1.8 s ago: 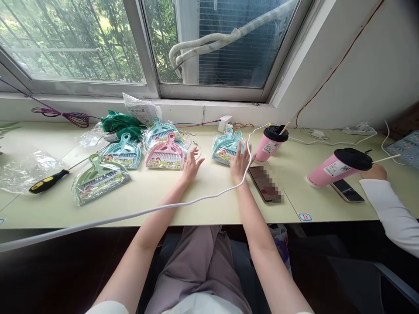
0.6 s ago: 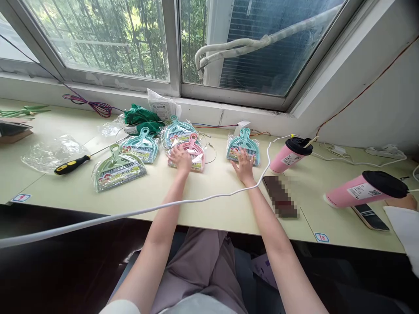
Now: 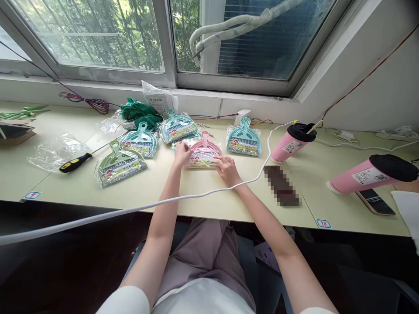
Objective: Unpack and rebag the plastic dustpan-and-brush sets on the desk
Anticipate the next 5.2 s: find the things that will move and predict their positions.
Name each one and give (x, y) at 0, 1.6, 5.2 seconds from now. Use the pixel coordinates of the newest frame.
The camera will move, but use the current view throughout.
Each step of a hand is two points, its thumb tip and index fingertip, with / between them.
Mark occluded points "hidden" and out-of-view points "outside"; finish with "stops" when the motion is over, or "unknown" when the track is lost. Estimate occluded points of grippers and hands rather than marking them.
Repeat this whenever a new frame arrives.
pink dustpan: (204, 152) hidden (231, 171)
pink brush with white bristles: (204, 153) hidden (221, 171)
colorful label card: (202, 162) hidden (251, 191)
crinkled clear plastic wrapper: (202, 157) (207, 155) (181, 159)
right hand: (216, 166)/(210, 163) (214, 168)/(210, 171) (223, 158)/(224, 162)

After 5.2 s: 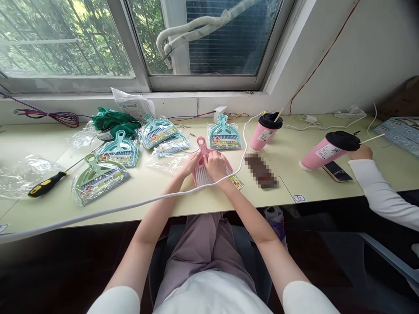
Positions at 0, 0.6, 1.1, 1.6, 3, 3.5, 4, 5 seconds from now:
pink dustpan: (213, 167) (207, 169) (196, 169) (201, 172) (199, 161) (201, 166) (204, 161) (194, 146)
pink brush with white bristles: (204, 168) (222, 177) (236, 184) (237, 187) (198, 158) (201, 164) (204, 161) (195, 148)
colorful label card: (236, 181) (236, 181) (236, 181) (236, 181) (236, 181) (236, 181) (236, 181) (222, 170)
left hand: (204, 151)/(203, 160) (203, 158)/(200, 163) (188, 157)/(188, 159) (197, 160)/(197, 163) (196, 150)/(196, 148) (198, 152)/(195, 155) (195, 149)/(194, 151) (182, 144)/(179, 143)

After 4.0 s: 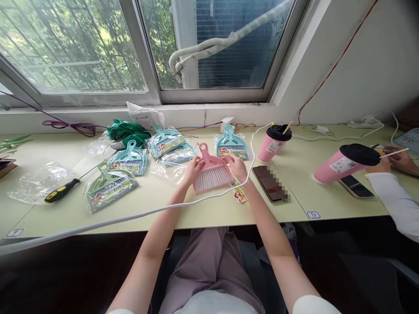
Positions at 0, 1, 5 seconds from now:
pink dustpan: (211, 172) (202, 156) (211, 161)
pink brush with white bristles: (211, 172) (202, 158) (212, 162)
colorful label card: (240, 194) (229, 182) (221, 168)
clear plastic bag: (41, 181) (41, 181) (186, 135)
left hand: (202, 159)/(201, 161) (189, 154)/(187, 152) (188, 141)/(191, 143)
right hand: (225, 160)/(223, 157) (225, 187)/(227, 181) (223, 161)/(223, 162)

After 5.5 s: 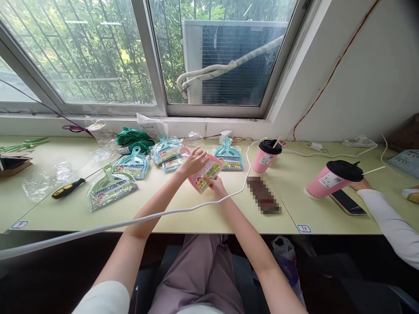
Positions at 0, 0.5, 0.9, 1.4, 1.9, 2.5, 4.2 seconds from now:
pink dustpan: (204, 171) (216, 160) (222, 159) (223, 159) (233, 156) (221, 154) (222, 159)
pink brush with white bristles: (204, 171) (216, 162) (222, 161) (223, 161) (233, 158) (221, 157) (222, 160)
colorful label card: (209, 177) (218, 172) (223, 170) (224, 169) (234, 169) (225, 167) (223, 168)
clear plastic bag: (198, 160) (214, 153) (221, 152) (221, 152) (232, 151) (217, 149) (223, 154)
left hand: (203, 161)/(206, 163) (205, 167)/(202, 156) (205, 168)/(206, 167) (210, 176)/(203, 161) (211, 178)/(213, 166) (216, 170)/(201, 153) (219, 179)/(207, 163)
right hand: (203, 176)/(206, 172) (213, 171)/(216, 167) (218, 169)/(221, 166) (220, 168)/(222, 165) (229, 165)/(230, 162) (219, 167)/(221, 162) (229, 165)/(229, 160)

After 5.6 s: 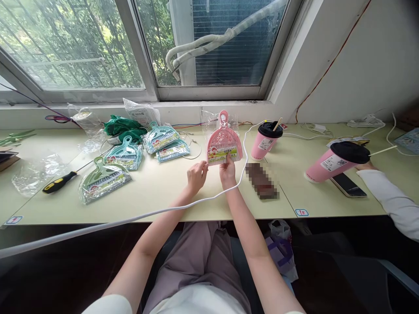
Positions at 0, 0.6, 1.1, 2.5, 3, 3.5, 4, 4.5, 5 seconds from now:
pink dustpan: (225, 143) (225, 143) (224, 144) (183, 170) (197, 155) (210, 150) (203, 149) (206, 147) (222, 145)
pink brush with white bristles: (225, 146) (225, 146) (224, 147) (186, 171) (198, 157) (210, 153) (205, 150) (207, 148) (222, 147)
colorful label card: (222, 155) (224, 155) (223, 155) (194, 177) (203, 166) (214, 160) (208, 157) (211, 154) (222, 155)
clear plastic bag: (222, 137) (223, 138) (222, 138) (184, 173) (198, 158) (211, 154) (205, 152) (208, 150) (222, 149)
left hand: (207, 164)/(208, 169) (206, 163)/(207, 165) (207, 166)/(208, 167) (193, 169)/(194, 157) (205, 157)/(208, 152) (207, 162)/(205, 153) (199, 162)/(196, 154) (207, 163)/(202, 153) (211, 174)/(212, 180)
right hand: (231, 151)/(229, 145) (230, 154)/(229, 147) (231, 153)/(229, 148) (195, 168)/(193, 164) (205, 159)/(206, 156) (220, 154)/(215, 151) (214, 156)/(212, 152) (213, 156)/(215, 151) (227, 155)/(226, 152)

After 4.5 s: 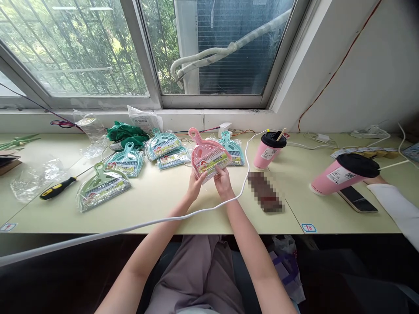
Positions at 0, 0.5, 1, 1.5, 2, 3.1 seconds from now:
pink dustpan: (208, 155) (225, 154) (226, 155) (225, 156) (220, 160) (220, 160)
pink brush with white bristles: (209, 157) (225, 156) (226, 156) (225, 158) (220, 162) (220, 161)
colorful label card: (213, 163) (224, 164) (226, 163) (226, 165) (223, 168) (223, 168)
clear plastic bag: (210, 159) (224, 157) (226, 157) (225, 159) (220, 162) (221, 163)
left hand: (209, 172)/(204, 162) (213, 183)/(214, 190) (217, 181)/(213, 173) (209, 182)/(217, 170) (209, 178)/(212, 170) (210, 179)/(212, 171)
right hand: (216, 165)/(218, 160) (229, 164)/(228, 161) (231, 164)/(231, 160) (229, 165)/(231, 160) (227, 167)/(228, 161) (223, 171)/(227, 163)

